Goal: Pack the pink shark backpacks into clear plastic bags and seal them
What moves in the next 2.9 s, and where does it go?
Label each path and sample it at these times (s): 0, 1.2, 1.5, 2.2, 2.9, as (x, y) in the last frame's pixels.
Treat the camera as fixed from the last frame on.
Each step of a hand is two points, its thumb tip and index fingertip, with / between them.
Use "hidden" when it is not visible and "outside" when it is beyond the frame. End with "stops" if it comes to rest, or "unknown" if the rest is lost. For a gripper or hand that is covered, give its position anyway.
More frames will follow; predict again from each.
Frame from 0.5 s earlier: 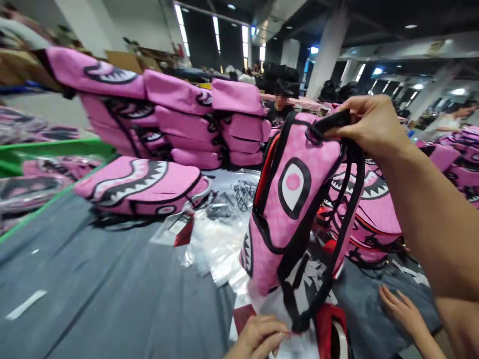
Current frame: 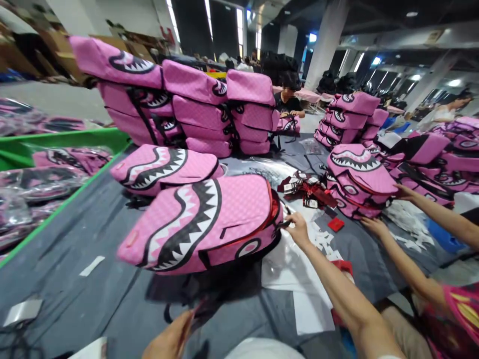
pink shark backpack: (206, 224) (217, 239) (217, 241) (215, 245) (218, 247)
dark red hang tag with string: hidden hidden hidden (278, 297) (290, 299)
right hand: (279, 221)/(286, 222) (273, 261)/(270, 257) (275, 255)/(273, 258) (275, 284)/(273, 300) (290, 263)/(285, 268)

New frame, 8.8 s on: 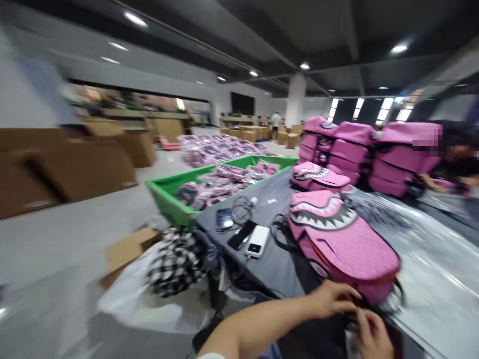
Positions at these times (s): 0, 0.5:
dark red hang tag with string: (359, 334) (377, 333)
right hand: (357, 307)/(355, 311) (356, 305)/(348, 318)

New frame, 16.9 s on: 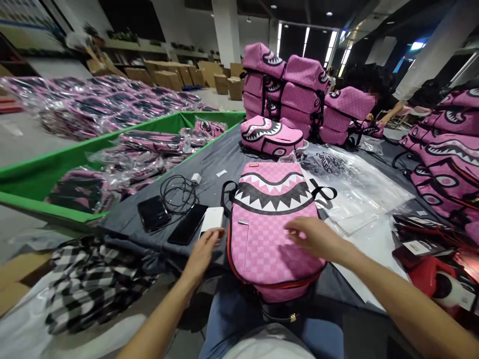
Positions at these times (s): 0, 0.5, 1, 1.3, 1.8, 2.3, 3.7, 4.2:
pink shark backpack: (273, 227) (277, 222) (281, 212) (282, 231) (288, 228) (295, 221) (284, 218) (288, 217)
left hand: (218, 233)/(224, 234) (247, 214)/(244, 206) (250, 207)/(245, 211) (245, 226)/(240, 230) (304, 306)/(302, 321) (325, 294)/(324, 298) (322, 281)/(318, 278) (336, 288)/(328, 281)
right hand: (293, 234)/(286, 233) (249, 221)/(248, 219) (241, 210)/(240, 209) (240, 211)/(242, 213) (244, 199)/(245, 203) (320, 294)/(314, 277) (318, 278)/(315, 280) unknown

